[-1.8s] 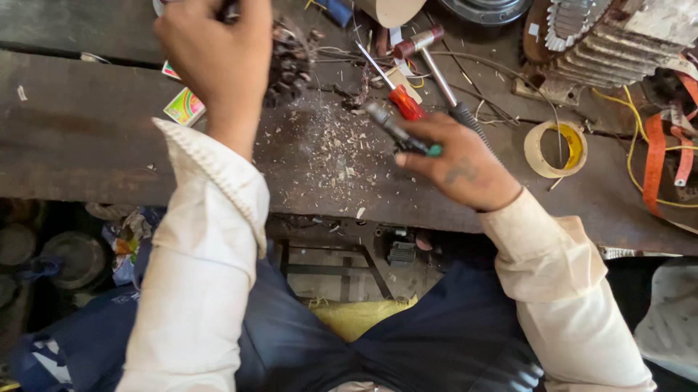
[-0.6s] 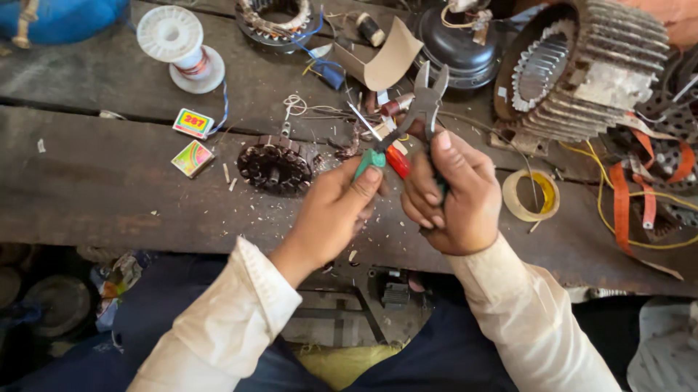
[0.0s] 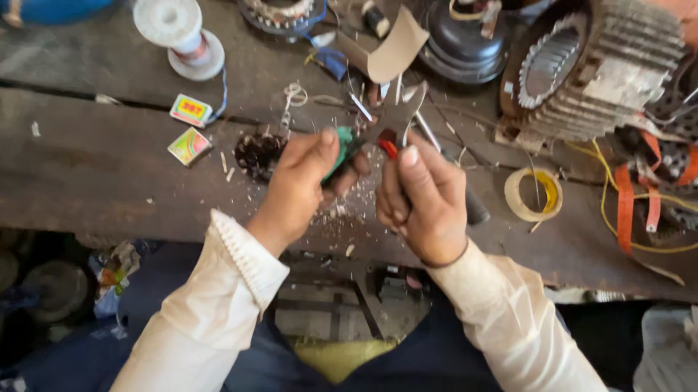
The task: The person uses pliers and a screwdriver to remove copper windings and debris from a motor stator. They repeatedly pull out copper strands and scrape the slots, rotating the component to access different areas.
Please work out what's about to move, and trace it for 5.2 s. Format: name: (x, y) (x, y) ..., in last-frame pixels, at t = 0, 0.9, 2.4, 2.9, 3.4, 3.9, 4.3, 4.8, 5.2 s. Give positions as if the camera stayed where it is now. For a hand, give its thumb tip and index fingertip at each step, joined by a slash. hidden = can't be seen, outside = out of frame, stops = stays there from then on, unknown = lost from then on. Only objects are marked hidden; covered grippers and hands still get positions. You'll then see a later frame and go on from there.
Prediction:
green-handled cutting pliers: (384, 133) (429, 186) (333, 159) (398, 200) (378, 215) (342, 216) (338, 220) (345, 220) (342, 215)
small slotted motor stator with shaft: (265, 158) (290, 145) (265, 153) (265, 153) (281, 156) (251, 169) (264, 169) (278, 179) (278, 179)
left hand: (330, 129)/(363, 165) (315, 122)/(307, 128) (338, 146)/(348, 142) (354, 190)/(334, 149) (263, 120)/(265, 131) (195, 120)/(218, 137) (222, 110)/(244, 132) (240, 119)/(256, 139) (237, 123)/(254, 142)
right hand: (413, 152)/(379, 133) (428, 208)/(422, 219) (368, 219)/(387, 184) (392, 233)/(382, 220) (385, 249)/(366, 226) (363, 249)/(340, 210) (362, 253)/(337, 223) (363, 246)/(350, 223) (335, 228)/(334, 193)

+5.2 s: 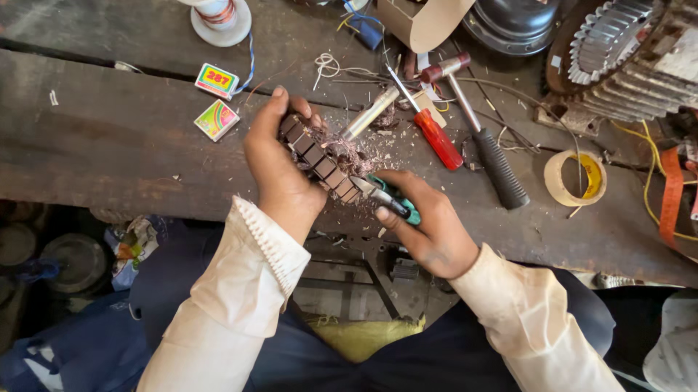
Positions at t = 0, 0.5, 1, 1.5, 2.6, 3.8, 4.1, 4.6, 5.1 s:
green-handled cutting pliers: (385, 198) (370, 189) (359, 185) (395, 172) (400, 180) (400, 162) (389, 162) (392, 177) (395, 169)
small slotted motor stator with shaft: (324, 158) (315, 152) (306, 138) (328, 127) (335, 155) (293, 107) (315, 120) (323, 121) (329, 129)
left hand: (276, 91)/(294, 114) (257, 92)/(280, 110) (244, 90)/(275, 101) (275, 73)/(291, 89) (306, 94)/(319, 110) (229, 62)/(253, 75) (262, 61)/(284, 79) (261, 57)/(295, 81) (251, 59)/(304, 89)
right hand: (377, 212)/(377, 174) (350, 202)/(361, 189) (345, 195)/(358, 204) (403, 193)/(398, 173) (413, 190)/(416, 173) (413, 186)/(408, 166) (417, 198)/(399, 162) (415, 211)/(397, 186) (378, 178)/(387, 146)

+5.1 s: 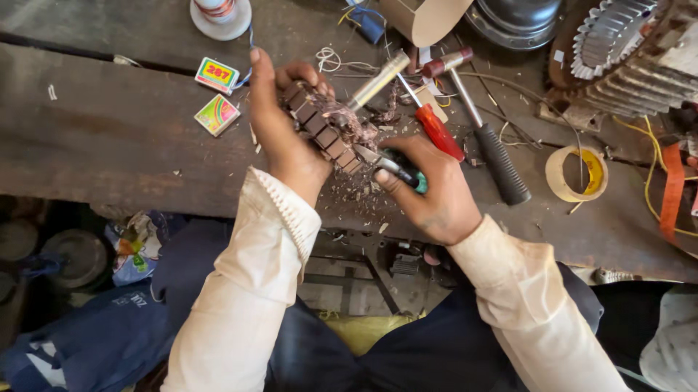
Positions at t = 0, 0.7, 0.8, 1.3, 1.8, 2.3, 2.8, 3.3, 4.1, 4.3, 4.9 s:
green-handled cutting pliers: (393, 167) (373, 179) (376, 168) (388, 167) (379, 175) (382, 182) (381, 183) (383, 184) (392, 178) (396, 171) (399, 171)
small slotted motor stator with shaft: (327, 127) (324, 123) (312, 112) (306, 121) (322, 128) (332, 138) (346, 143) (352, 156) (360, 157) (367, 150) (374, 150)
left hand: (247, 57)/(301, 86) (251, 70)/(302, 89) (235, 66)/(281, 83) (241, 58)/(278, 83) (273, 59)/(295, 87) (298, 70)/(315, 93) (305, 74)/(326, 94) (357, 145)/(366, 129) (375, 136)/(380, 129) (382, 127)/(384, 124) (390, 125)/(393, 128)
right hand: (376, 176)/(384, 144) (357, 196)/(354, 206) (363, 193)/(364, 196) (415, 202)/(395, 163) (407, 209)/(385, 177) (407, 219)/(376, 205) (405, 218)/(385, 191) (409, 216)/(385, 185) (413, 195)/(403, 171) (390, 185)/(398, 165) (391, 191)/(396, 171)

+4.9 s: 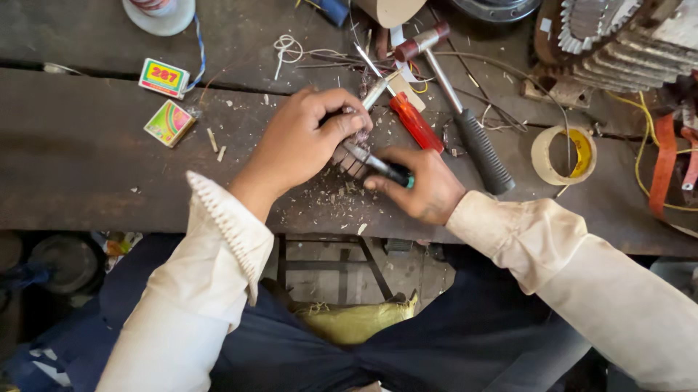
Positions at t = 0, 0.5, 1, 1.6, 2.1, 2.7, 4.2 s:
green-handled cutting pliers: (377, 164) (368, 169) (385, 174) (385, 176) (387, 169) (377, 146) (378, 155)
left hand: (360, 118)/(364, 121) (353, 133)/(357, 131) (356, 119)/(359, 115) (359, 119)/(361, 114) (358, 115)/(361, 113) (341, 88)/(349, 101) (349, 102)/(351, 104)
right hand: (370, 187)/(375, 164) (369, 187)/(373, 169) (406, 205)/(385, 179) (409, 202)/(391, 189) (379, 187)/(386, 162) (372, 165)/(377, 155) (417, 187)/(389, 157)

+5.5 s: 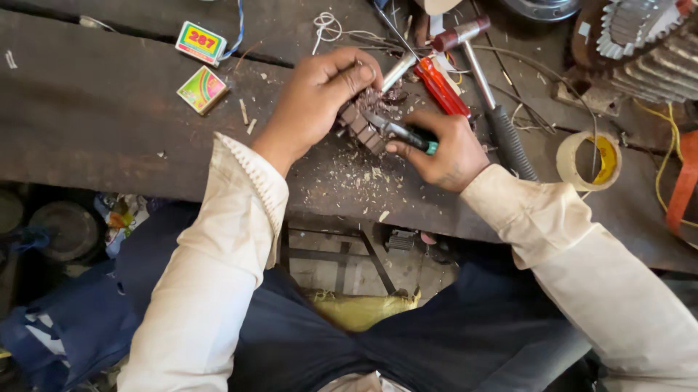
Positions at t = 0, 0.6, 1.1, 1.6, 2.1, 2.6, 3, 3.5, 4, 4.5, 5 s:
green-handled cutting pliers: (401, 133) (407, 129) (404, 147) (395, 142) (400, 140) (389, 131) (404, 134) (541, 111) (513, 116) (535, 106) (548, 90)
small slotted motor stator with shaft: (362, 118) (362, 121) (369, 126) (368, 126) (368, 125) (363, 120) (367, 117) (368, 118) (355, 108) (371, 96) (371, 92)
left hand: (373, 70)/(376, 83) (373, 81)/(374, 90) (389, 86)/(390, 85) (390, 91)/(395, 92) (393, 89)/(396, 90) (384, 81)/(388, 85) (387, 70)/(387, 73) (410, 73)/(414, 50) (352, 45)/(366, 78) (341, 70)/(351, 79) (360, 72)/(354, 57)
right hand: (390, 151)/(401, 130) (424, 146)/(431, 110) (429, 182)/(410, 141) (422, 175)/(408, 147) (383, 152)/(403, 137) (378, 148)/(399, 128) (387, 147)/(420, 127) (517, 115)/(532, 117) (501, 146)/(501, 131) (513, 131)/(519, 119) (510, 125)/(521, 85)

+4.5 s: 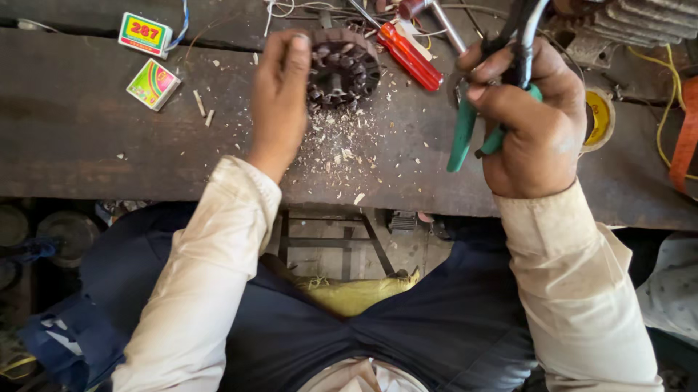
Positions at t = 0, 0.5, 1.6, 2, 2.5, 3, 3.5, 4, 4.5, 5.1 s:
green-handled cutting pliers: (507, 65) (520, 45) (515, 51) (501, 72) (461, 76) (435, 102) (502, 70) (423, 80) (493, 40) (469, 68)
small slotted motor stator with shaft: (338, 70) (335, 65) (278, 65) (263, 80) (263, 80) (263, 80) (263, 80) (267, 73) (269, 66) (291, 102)
left hand: (293, 43)/(312, 52) (310, 43)/(308, 26) (326, 77)/(269, 13) (404, 96)/(392, 94) (379, 82)/(382, 114) (364, 72)/(376, 87) outside (261, 50)/(220, 33) (265, 44)/(245, 18) (264, 48)/(280, 50)
right hand: (485, 97)/(489, 82) (481, 90)/(488, 42) (487, 81)/(492, 53) (467, 104)/(485, 89) (448, 112)/(444, 106) (419, 139)/(414, 135) (465, 132)/(461, 114) (411, 125)/(404, 105) (517, 71)/(493, 39) (467, 103)/(464, 89)

